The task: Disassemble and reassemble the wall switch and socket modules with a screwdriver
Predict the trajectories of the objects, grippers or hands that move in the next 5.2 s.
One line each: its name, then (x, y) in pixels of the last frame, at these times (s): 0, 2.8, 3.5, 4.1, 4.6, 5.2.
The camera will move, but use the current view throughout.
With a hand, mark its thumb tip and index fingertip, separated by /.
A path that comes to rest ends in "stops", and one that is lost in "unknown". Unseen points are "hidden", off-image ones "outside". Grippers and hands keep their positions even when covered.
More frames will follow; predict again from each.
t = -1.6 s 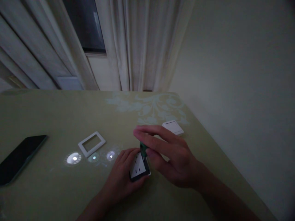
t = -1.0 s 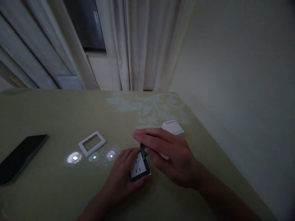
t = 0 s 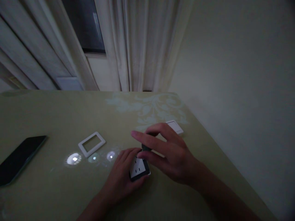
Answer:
green-handled screwdriver: (146, 148) (151, 168) (161, 149) (150, 160) (148, 160) (156, 151)
wall socket module with dark rim and white box: (139, 167) (139, 176) (137, 162) (140, 171) stops
left hand: (144, 173)/(143, 153) (133, 153)/(137, 154) (135, 173)/(136, 148) (139, 182)/(142, 156) (140, 183)/(142, 160) (122, 154)/(125, 149)
right hand: (145, 152)/(135, 134) (144, 185)/(143, 158) (152, 168)/(148, 145) (146, 191)/(141, 152) (144, 192)/(139, 155) (148, 164)/(148, 149)

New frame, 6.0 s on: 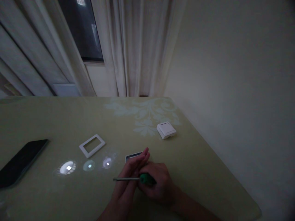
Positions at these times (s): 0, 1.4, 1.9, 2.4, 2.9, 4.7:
green-handled screwdriver: (141, 179) (145, 165) (156, 142) (168, 141) (160, 140) (154, 161)
wall socket module with dark rim and white box: (135, 165) (139, 167) (140, 167) (139, 168) (135, 163) (139, 170)
left hand: (139, 171)/(144, 158) (142, 174)/(143, 154) (143, 173)/(147, 160) (143, 175)/(145, 164) (138, 170)/(136, 146) unknown
right hand: (135, 183)/(137, 178) (148, 169)/(141, 165) (159, 146)/(155, 138) (162, 131)/(165, 124) (151, 127)/(153, 124) (142, 165)/(133, 159)

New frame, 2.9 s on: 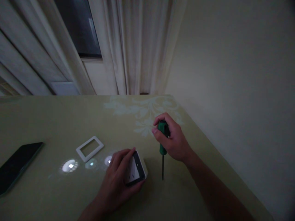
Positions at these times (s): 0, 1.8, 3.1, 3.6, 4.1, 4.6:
green-handled screwdriver: (163, 146) (156, 169) (143, 190) stops
wall socket module with dark rim and white box: (136, 168) (139, 179) (130, 191) (125, 192) (124, 189) (123, 189)
right hand: (152, 129)/(155, 127) (143, 175)/(133, 165) (139, 214)/(133, 165) (133, 220)/(134, 176) (130, 218)/(132, 171) (130, 216)/(131, 170)

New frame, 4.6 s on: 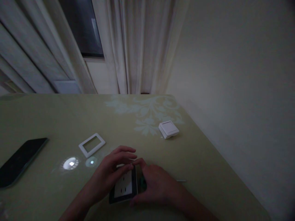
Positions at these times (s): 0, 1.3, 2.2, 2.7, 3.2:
wall socket module with dark rim and white box: (124, 184) (129, 182) (133, 181) (135, 180) (129, 181)
left hand: (131, 163)/(136, 162) (131, 181)/(133, 189) (133, 182)/(137, 188) (133, 183)/(139, 191) (130, 177)/(137, 168)
right hand: (130, 210)/(131, 167) (130, 209)/(135, 172) (131, 208)/(135, 172) (131, 208)/(133, 170) (134, 203)/(133, 164)

